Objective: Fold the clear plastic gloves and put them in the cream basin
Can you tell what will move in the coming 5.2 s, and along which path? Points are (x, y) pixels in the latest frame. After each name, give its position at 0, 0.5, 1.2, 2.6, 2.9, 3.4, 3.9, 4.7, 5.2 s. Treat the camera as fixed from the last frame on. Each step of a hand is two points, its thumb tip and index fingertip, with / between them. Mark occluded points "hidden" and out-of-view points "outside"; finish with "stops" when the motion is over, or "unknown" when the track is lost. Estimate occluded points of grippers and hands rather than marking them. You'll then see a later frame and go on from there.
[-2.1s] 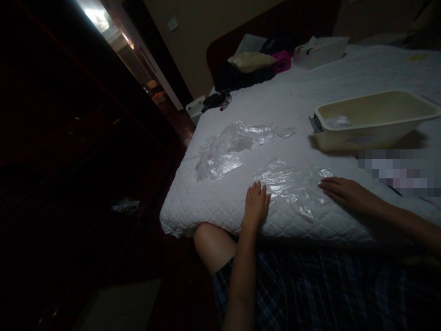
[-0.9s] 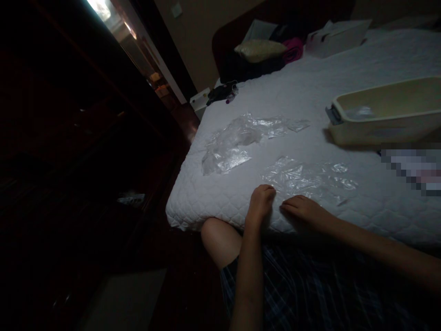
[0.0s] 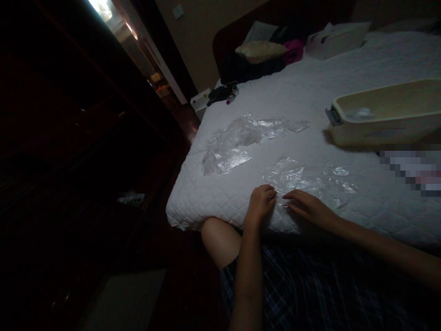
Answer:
clear plastic glove: (300, 179) (298, 175) (287, 177) (295, 181) (297, 181) (301, 182) (293, 177) (297, 179) (298, 181)
left hand: (275, 196)/(278, 194) (275, 193)/(276, 190) (279, 188)/(273, 185) (280, 194)/(280, 194) (282, 195)/(283, 193) (284, 198)/(284, 196) (283, 198)/(285, 197) (289, 201)/(288, 199) (289, 202)/(289, 200)
right hand: (289, 204)/(283, 201) (288, 190)/(285, 189) (290, 180)/(288, 177) (303, 186)/(300, 187) (305, 202)/(300, 201) (305, 214)/(300, 215) (300, 190)/(297, 192) (306, 212)/(295, 196) (306, 205)/(296, 202)

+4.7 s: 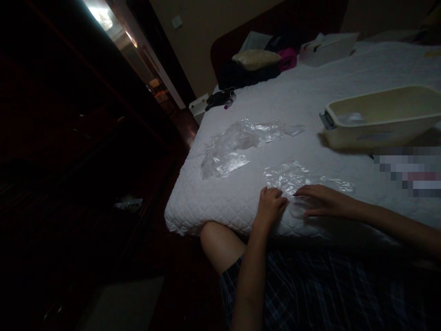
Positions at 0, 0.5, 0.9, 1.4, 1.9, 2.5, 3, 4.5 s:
left hand: (288, 203)/(286, 202) (288, 204)/(287, 202) (286, 204)/(288, 199) (291, 204)/(288, 202) (290, 199)/(288, 200) (290, 200)/(286, 200) (290, 202)/(289, 195) (293, 206)/(296, 202)
right hand: (304, 214)/(293, 198) (304, 207)/(294, 204) (303, 210)/(297, 211) (301, 199)/(299, 202) (297, 192)/(296, 189) (293, 188)/(295, 180) (295, 185)/(292, 185) (324, 210)/(313, 206)

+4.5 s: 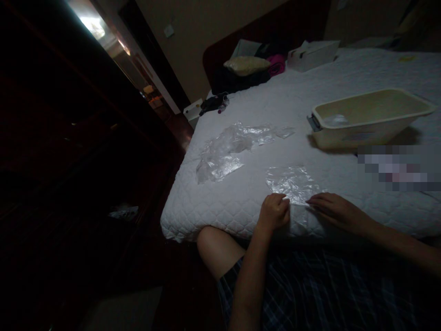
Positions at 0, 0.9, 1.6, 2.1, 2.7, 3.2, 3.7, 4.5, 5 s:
left hand: (287, 207)/(290, 203) (290, 211)/(290, 202) (290, 211)/(290, 202) (291, 210)/(294, 200) (290, 210)/(293, 203) (291, 211)/(293, 202) (290, 211)/(291, 203) (284, 205)/(286, 202) (298, 211)/(300, 207)
right hand: (316, 210)/(305, 206) (309, 211)/(304, 210) (308, 220)/(298, 221) (309, 197)/(305, 195) (306, 185)/(305, 181) (305, 185)/(302, 185) (312, 185)/(308, 183) (317, 199)/(308, 196) (335, 213)/(317, 211)

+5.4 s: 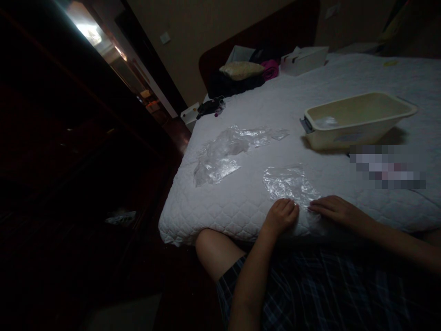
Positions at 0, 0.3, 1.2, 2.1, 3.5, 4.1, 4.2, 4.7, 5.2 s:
right hand: (323, 210)/(309, 209) (315, 207)/(308, 207) (298, 195)/(293, 192) (299, 197)/(295, 198) (331, 200)/(321, 196) (326, 198)/(318, 195) stops

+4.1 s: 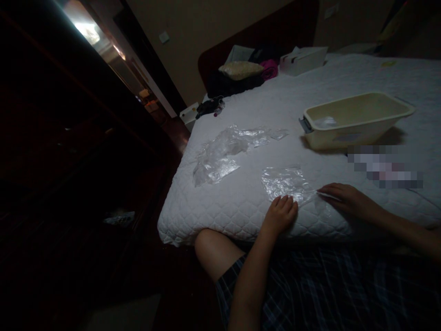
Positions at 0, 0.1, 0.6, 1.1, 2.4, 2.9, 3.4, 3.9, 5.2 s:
right hand: (325, 198)/(317, 194) (324, 198)/(317, 195) (325, 196)/(319, 194) (324, 197)/(316, 193) (304, 192)/(299, 193) (304, 192)/(297, 191) (325, 191)/(318, 187) (372, 166)/(371, 163) (321, 201)/(313, 197)

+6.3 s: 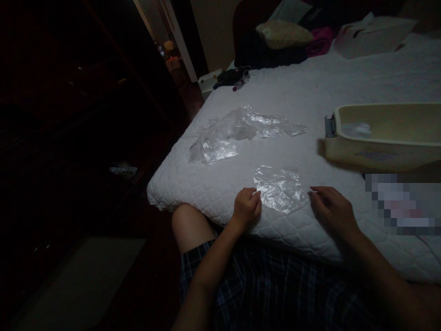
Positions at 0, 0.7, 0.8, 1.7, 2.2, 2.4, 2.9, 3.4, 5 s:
clear plastic glove: (281, 189) (278, 191) (278, 191) (281, 198) stops
left hand: (258, 198)/(261, 193) (256, 178)/(257, 178) (256, 179)/(256, 177) (257, 182)/(258, 179) (253, 181)/(258, 182) (258, 186)/(259, 181) (258, 186)/(260, 183) (257, 185)/(256, 185) (263, 193)/(255, 180)
right hand: (312, 195)/(309, 190) (294, 181)/(297, 180) (294, 182)/(297, 181) (299, 185)/(298, 184) (308, 182)/(301, 176) (292, 203)/(285, 186) (292, 210)/(286, 191) (313, 192)/(311, 190) (299, 195)/(301, 186)

